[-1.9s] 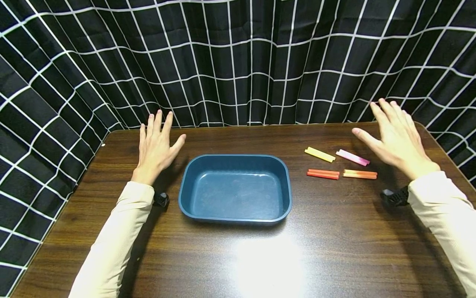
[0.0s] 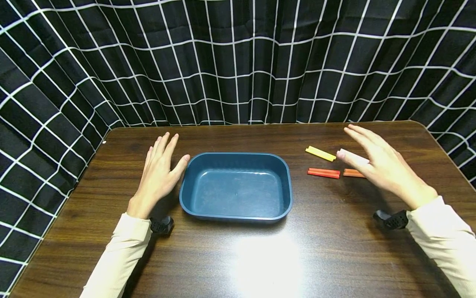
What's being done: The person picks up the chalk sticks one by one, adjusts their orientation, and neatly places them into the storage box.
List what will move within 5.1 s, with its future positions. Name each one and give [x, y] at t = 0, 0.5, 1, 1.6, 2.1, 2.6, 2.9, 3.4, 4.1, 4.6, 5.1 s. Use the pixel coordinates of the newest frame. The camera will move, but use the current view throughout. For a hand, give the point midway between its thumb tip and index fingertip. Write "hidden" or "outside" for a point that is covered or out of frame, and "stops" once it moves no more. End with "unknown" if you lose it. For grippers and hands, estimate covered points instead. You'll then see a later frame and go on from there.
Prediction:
red chalk stick: [324, 175] [324, 175] [324, 175] [324, 175] [324, 175] [323, 175] [324, 178] [324, 179] [322, 173] [318, 172] [307, 170]
right hand: [342, 143] [337, 149] [331, 157] [325, 166] [321, 172] [321, 173] [322, 176] [323, 175] [319, 171] [314, 167] [306, 165]

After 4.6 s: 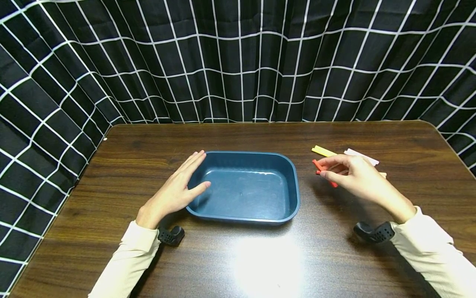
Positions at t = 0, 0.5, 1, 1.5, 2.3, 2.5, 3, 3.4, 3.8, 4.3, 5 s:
red chalk stick: [325, 173] [314, 171] [305, 169] [287, 172] [265, 175] [262, 175] [250, 180] [239, 183] [233, 186] [223, 183] [220, 186]
right hand: [322, 167] [313, 166] [305, 164] [290, 166] [270, 168] [267, 169] [257, 172] [247, 175] [241, 177] [233, 175] [232, 177]

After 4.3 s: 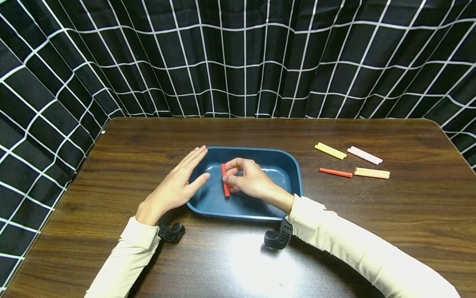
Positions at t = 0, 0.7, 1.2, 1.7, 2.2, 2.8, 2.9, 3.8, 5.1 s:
red chalk stick: [225, 180] [222, 183] [206, 186] stops
right hand: [235, 172] [233, 174] [233, 173] [237, 172] [254, 160] [281, 152] [282, 152] [305, 153] [330, 165]

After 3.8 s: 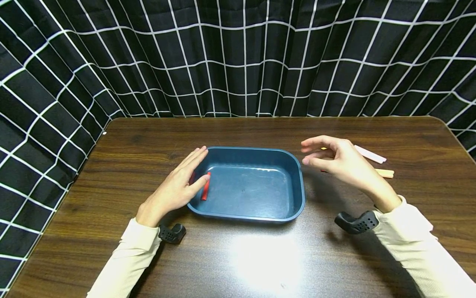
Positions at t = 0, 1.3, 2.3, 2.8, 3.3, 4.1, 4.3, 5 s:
red chalk stick: [337, 172] [337, 172] [334, 172] [333, 172] [330, 169] [327, 166] [326, 165] [316, 162]
right hand: [306, 153] [332, 165] [331, 169] [328, 168] [327, 165] [324, 161] [324, 160] [316, 155]

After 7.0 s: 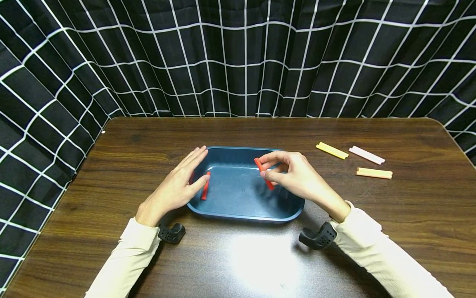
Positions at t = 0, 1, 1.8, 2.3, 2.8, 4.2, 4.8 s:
red chalk stick: [264, 174] [241, 175] [226, 177] [224, 184] [221, 186] [216, 189] [216, 189]
right hand: [269, 167] [247, 168] [234, 169] [233, 176] [233, 176] [245, 179] [265, 175]

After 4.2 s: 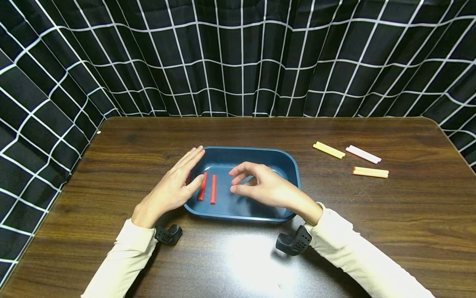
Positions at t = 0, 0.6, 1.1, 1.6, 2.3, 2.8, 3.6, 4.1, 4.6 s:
right hand: [242, 179] [263, 175] [279, 167] [298, 163] [329, 165] [354, 167] [362, 174] stops

